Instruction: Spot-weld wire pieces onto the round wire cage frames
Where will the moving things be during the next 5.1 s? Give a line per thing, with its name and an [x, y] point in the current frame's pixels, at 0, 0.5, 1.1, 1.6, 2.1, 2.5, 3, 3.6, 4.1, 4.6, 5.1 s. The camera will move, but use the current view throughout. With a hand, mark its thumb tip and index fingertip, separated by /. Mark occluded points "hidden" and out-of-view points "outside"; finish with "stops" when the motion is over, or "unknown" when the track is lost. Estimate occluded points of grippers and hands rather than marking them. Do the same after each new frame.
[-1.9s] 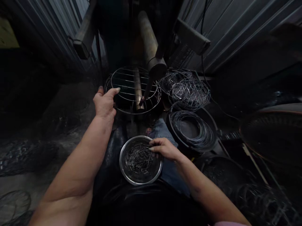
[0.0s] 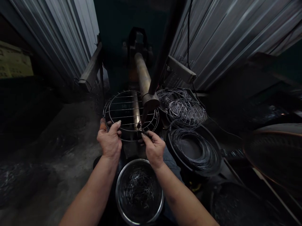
left hand: [121, 121]/[111, 120] [121, 121]/[110, 119] [119, 119]/[110, 120] [120, 117]/[110, 119] [115, 109]/[108, 105] [119, 125]/[109, 122] [120, 124]/[109, 122] [118, 117]/[108, 117] [119, 117]/[110, 116] [119, 117]/[110, 114] [120, 122]/[109, 121]
right hand: [142, 134]/[142, 135] [142, 134]/[141, 134] [142, 130]/[141, 131] [141, 129]/[140, 129] [159, 134]/[159, 131] [137, 140]/[135, 139] [143, 136]/[141, 135] [141, 130]/[139, 130] [143, 129]/[140, 129] [133, 181]/[132, 182] [138, 183]/[136, 182]

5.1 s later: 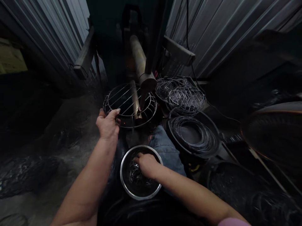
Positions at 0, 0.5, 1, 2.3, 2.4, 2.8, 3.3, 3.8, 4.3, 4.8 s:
round wire cage frame: [130, 105] [129, 106] [131, 106] [129, 103] [129, 103] [129, 103] [130, 102] [130, 102] [132, 104] [124, 112]
left hand: [118, 109]/[108, 110] [119, 112]/[108, 112] [121, 112]/[110, 112] [122, 110]/[110, 108] [122, 110]/[109, 107] [122, 110]/[109, 105] [121, 107]/[110, 107] [121, 106]/[110, 107] [114, 98]/[109, 99] [111, 114]/[103, 113]
right hand: [141, 165]/[138, 165] [144, 161]/[137, 159] [149, 157]/[145, 158] [142, 119]/[138, 118] [141, 118]/[138, 117] [141, 120]/[141, 119] [141, 118]/[140, 118] [141, 116]/[140, 117] [143, 134]/[140, 131] [137, 166]/[133, 165]

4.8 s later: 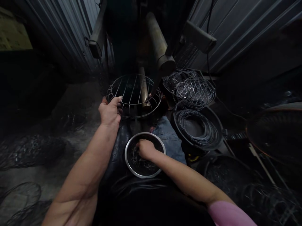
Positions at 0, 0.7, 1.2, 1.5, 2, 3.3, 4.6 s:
round wire cage frame: [134, 96] [142, 95] [141, 91] stops
short wire piece: hidden [157, 142] [151, 108] [146, 104] [149, 104] [149, 101] hidden
left hand: [121, 97]/[113, 96] [130, 97]/[119, 98] [131, 95]/[118, 95] [129, 94]/[117, 94] [129, 95]/[118, 93] [129, 90]/[119, 91] [124, 89]/[115, 88]
right hand: [141, 149]/[136, 149] [155, 144]/[154, 143] [154, 113]/[150, 112] [148, 107]/[146, 106] [149, 106]/[146, 106] [150, 101]/[148, 103] [141, 152]/[138, 153]

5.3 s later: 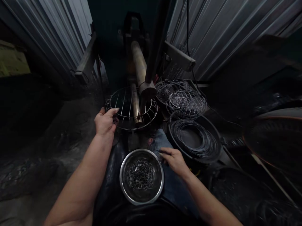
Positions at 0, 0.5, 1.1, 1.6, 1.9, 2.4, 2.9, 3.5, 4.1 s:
short wire piece: [158, 151] [163, 148] [151, 127] [142, 124] stops
left hand: [118, 109]/[110, 109] [121, 114]/[110, 115] [123, 114]/[112, 114] [123, 114]/[112, 112] [123, 113]/[111, 110] [122, 112]/[112, 111] [122, 110]/[112, 111] stops
right hand: [157, 157]/[156, 155] [162, 146]/[162, 145] [153, 130]/[149, 129] [142, 126]/[138, 126] [141, 124]/[139, 124] [142, 123]/[140, 124] [142, 122]/[140, 123] [144, 125]/[140, 122] [145, 125]/[140, 122]

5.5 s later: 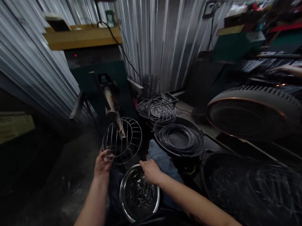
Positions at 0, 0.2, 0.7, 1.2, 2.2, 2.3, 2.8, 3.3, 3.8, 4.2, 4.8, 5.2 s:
right hand: [146, 175]/[140, 167] [145, 144]/[143, 143] [137, 148]/[139, 145] [139, 146]/[139, 145] [130, 139]/[128, 139] [129, 137]/[127, 137] [130, 133]/[129, 133] [129, 132]/[129, 132] [129, 133]/[130, 133] [128, 130]/[129, 131] [131, 131]/[131, 131] [143, 136]/[143, 135]

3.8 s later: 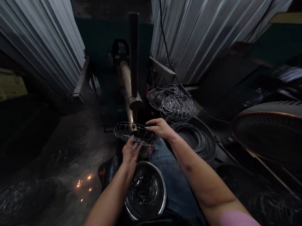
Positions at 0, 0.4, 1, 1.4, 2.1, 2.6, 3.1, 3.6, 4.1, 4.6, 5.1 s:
left hand: [134, 137]/[132, 138] [132, 136]/[132, 137] [130, 136]/[133, 139] [141, 142]/[134, 134] [134, 138]/[125, 130] [129, 137]/[124, 128] [126, 138]/[120, 131] [133, 127]/[132, 126] [134, 128]/[133, 129] [136, 127]/[134, 129] [134, 129]/[132, 130]
right hand: [146, 128]/[145, 127] [144, 124]/[143, 124] [147, 126]/[146, 124] [159, 134]/[157, 131] [149, 128]/[149, 127] [147, 130]/[148, 129] [147, 132]/[147, 130] [147, 133]/[146, 131] [151, 137]/[149, 137] stops

